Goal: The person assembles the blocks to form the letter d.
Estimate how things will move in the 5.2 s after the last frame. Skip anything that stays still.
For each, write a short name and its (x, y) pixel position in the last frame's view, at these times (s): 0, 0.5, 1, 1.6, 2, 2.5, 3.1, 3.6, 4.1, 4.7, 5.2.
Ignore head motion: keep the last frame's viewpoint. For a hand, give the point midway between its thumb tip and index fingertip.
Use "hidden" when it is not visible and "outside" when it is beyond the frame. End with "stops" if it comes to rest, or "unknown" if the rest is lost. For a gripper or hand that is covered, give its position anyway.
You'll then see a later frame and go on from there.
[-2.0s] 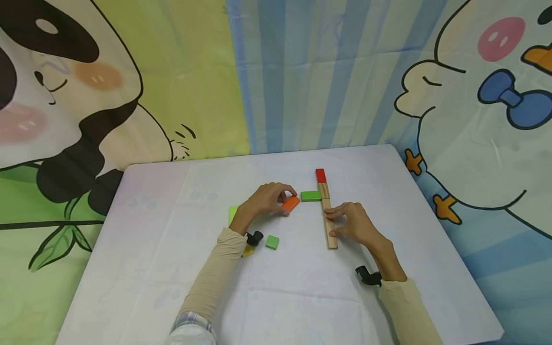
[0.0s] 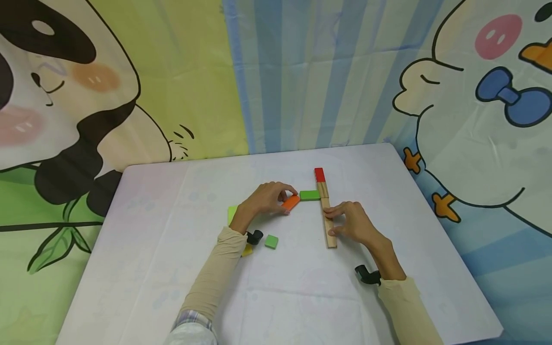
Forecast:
lime green rectangular block: (231, 213) (231, 213) (231, 213) (238, 213) (264, 212) (279, 216) (275, 236) (256, 239) (270, 231) (275, 225) (278, 223)
left hand: (291, 205) (285, 203) (243, 207) (233, 216) (259, 213) (273, 219) (268, 240) (249, 243) (266, 233) (270, 228) (273, 225)

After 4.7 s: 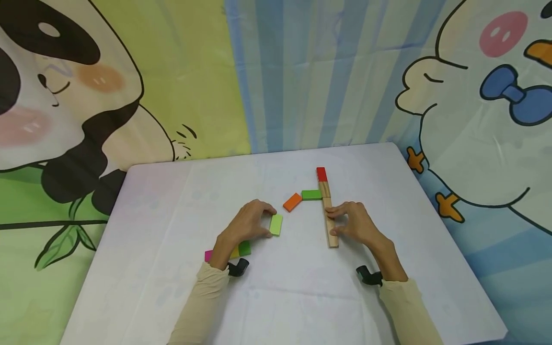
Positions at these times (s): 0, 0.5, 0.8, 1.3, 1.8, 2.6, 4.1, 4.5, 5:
light pink rectangular block: (239, 238) (239, 238) (239, 238) (239, 238) (239, 238) (239, 238) (239, 238) (239, 236) (249, 224)
left hand: (271, 227) (274, 225) (275, 224) (276, 223) (277, 222) (278, 221) (249, 225) (236, 235) (247, 222)

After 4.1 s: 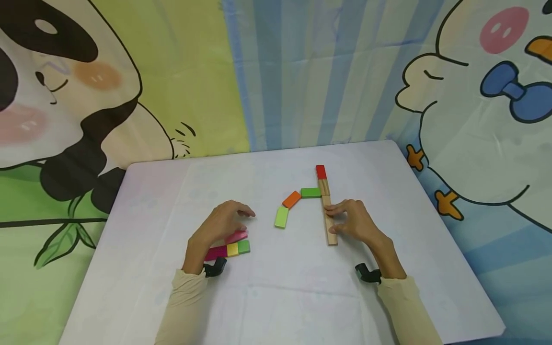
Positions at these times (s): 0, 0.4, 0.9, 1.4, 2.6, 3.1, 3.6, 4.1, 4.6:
light pink rectangular block: (237, 236) (238, 234) (248, 222) (253, 220) (269, 238) (278, 243) (283, 242) stops
left hand: (248, 223) (235, 233) (246, 220) (249, 221) (264, 242) (272, 248) (277, 247) stops

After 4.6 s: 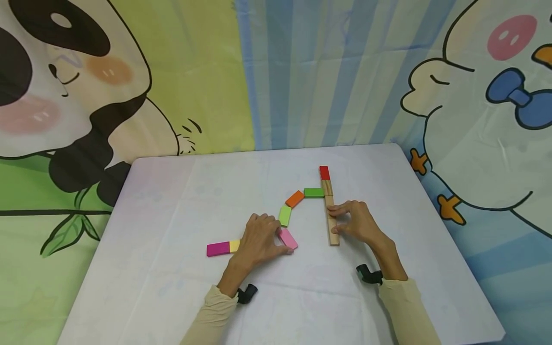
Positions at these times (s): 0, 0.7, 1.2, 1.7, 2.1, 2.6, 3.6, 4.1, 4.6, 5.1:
magenta rectangular block: (218, 249) (218, 249) (218, 249) (218, 249) (216, 249) (214, 242) (302, 244) (312, 248) stops
left hand: (283, 245) (284, 243) (281, 239) (234, 238) (212, 254) (207, 249) (295, 244) (305, 249) stops

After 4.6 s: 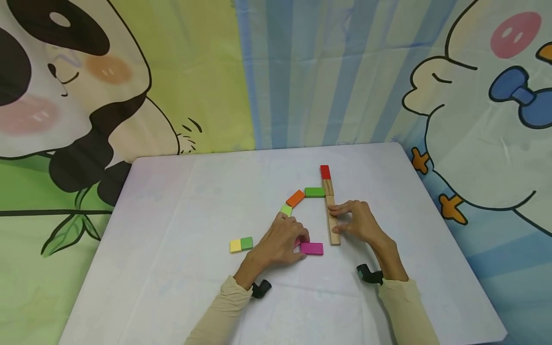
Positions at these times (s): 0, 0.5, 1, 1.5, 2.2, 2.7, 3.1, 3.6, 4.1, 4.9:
small green square block: (247, 243) (247, 243) (247, 243) (247, 243) (249, 242) (273, 238) (312, 243) (331, 248) stops
left hand: (304, 250) (303, 247) (257, 239) (241, 245) (244, 243) (270, 240) (309, 244) (328, 249) stops

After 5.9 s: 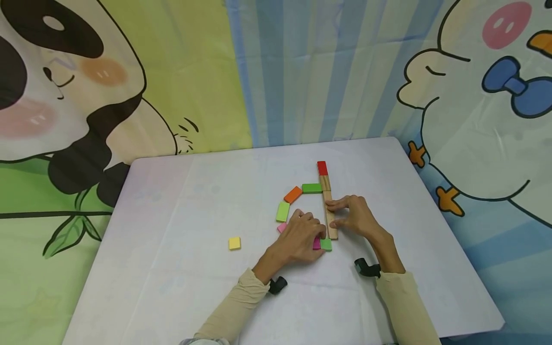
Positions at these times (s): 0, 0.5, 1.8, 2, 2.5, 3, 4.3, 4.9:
small yellow square block: (235, 243) (235, 243) (235, 243) (235, 243) (235, 243) (235, 243) (234, 242) (264, 232)
left hand: (323, 246) (321, 245) (317, 242) (299, 231) (277, 237) (279, 237) (231, 246) (262, 235)

